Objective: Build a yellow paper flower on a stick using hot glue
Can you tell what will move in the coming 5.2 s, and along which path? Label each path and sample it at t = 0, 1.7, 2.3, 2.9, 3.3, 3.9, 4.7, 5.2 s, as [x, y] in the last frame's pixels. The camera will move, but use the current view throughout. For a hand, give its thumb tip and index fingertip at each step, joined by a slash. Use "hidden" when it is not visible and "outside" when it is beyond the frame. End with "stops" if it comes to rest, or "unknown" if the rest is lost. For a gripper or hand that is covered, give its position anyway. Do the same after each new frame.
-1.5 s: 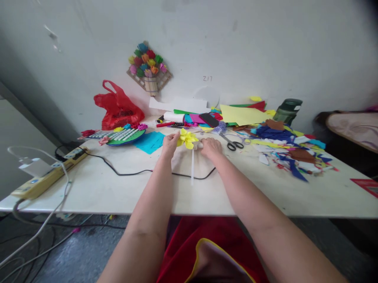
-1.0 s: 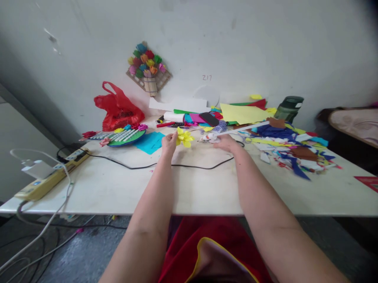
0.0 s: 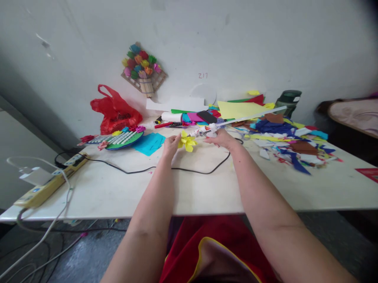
yellow paper flower: [187, 141] [188, 142] [187, 141] [182, 137] [170, 133] [182, 134] [187, 140] [190, 143]
white hot glue gun: [208, 130] [205, 130] [205, 131] [210, 123] [208, 131] [195, 140] [187, 159] [187, 159]
thin wooden stick: hidden hidden hidden hidden [178, 119] [196, 121] [199, 135] [196, 138]
left hand: [182, 134]/[181, 141] [182, 133]/[181, 140] [182, 133]/[181, 139] [176, 131]/[174, 136] [161, 131]/[162, 134] [173, 129]/[173, 134] [182, 134]/[181, 139] [187, 137]/[186, 142]
right hand: [203, 142]/[208, 140] [202, 140]/[203, 135] [203, 140]/[204, 137] [205, 132]/[209, 131] [205, 138]/[208, 134] [202, 144]/[196, 136] [205, 136]/[201, 134] [198, 139]/[193, 138]

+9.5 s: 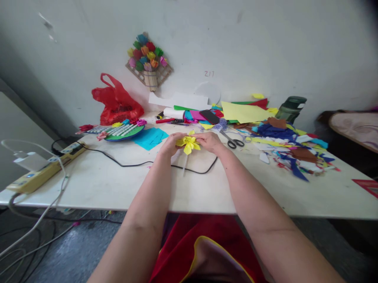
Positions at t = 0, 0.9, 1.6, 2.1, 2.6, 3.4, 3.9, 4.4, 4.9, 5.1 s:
thin wooden stick: [199, 139] [199, 139] [199, 139] [199, 139] [199, 139] [201, 138] [201, 139] [204, 138] [211, 130] [207, 125]
left hand: [186, 135]/[186, 136] [185, 136]/[187, 137] [183, 135]/[186, 136] [182, 134]/[185, 135] [180, 133]/[183, 134] [179, 135]/[183, 134] [179, 135]/[183, 135] [179, 134]/[182, 135] [181, 129]/[183, 135] [185, 130]/[187, 139]
right hand: [197, 140]/[190, 135] [196, 140]/[189, 135] [197, 140]/[190, 135] [198, 140]/[192, 136] [199, 140]/[193, 136] [199, 140]/[196, 137] [199, 141]/[196, 138] [200, 140]/[197, 138] [206, 136]/[205, 136] [201, 136]/[201, 134]

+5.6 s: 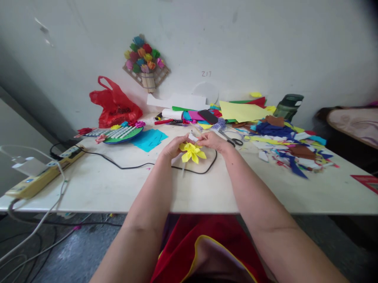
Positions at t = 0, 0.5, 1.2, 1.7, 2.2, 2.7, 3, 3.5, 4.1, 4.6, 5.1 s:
yellow paper flower: [193, 152] [193, 144] [194, 136] [193, 137] [191, 139] [191, 140] [191, 142] [189, 136] [189, 138] [188, 140] [187, 140]
thin wooden stick: [199, 132] [204, 127] [211, 122] [207, 122] [205, 127] [204, 129] [201, 137] [201, 135] [197, 138] [201, 129] [205, 135]
left hand: [189, 133]/[192, 143] [181, 128]/[180, 137] [185, 131]/[184, 130] [187, 138]/[185, 133] [187, 139]/[186, 134] [186, 138]/[185, 134] [187, 141]/[186, 137] [182, 132]/[182, 129] [185, 137]/[183, 135] stops
right hand: [197, 145]/[199, 144] [199, 140]/[203, 140] [202, 133]/[205, 134] [200, 134]/[202, 135] [199, 135]/[201, 135] [198, 135]/[200, 136] [196, 141]/[206, 142] [197, 136]/[202, 140] [193, 140]/[195, 144] [199, 129]/[199, 138] [201, 135]/[207, 141]

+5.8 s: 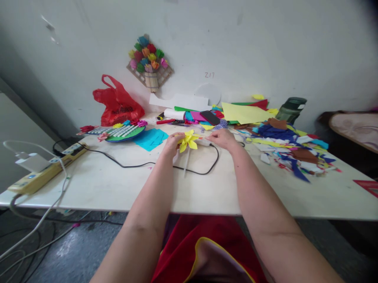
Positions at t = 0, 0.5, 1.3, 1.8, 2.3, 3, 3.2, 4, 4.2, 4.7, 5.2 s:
right hand: [207, 138]/[210, 142] [206, 138]/[209, 141] [199, 139]/[190, 134] stops

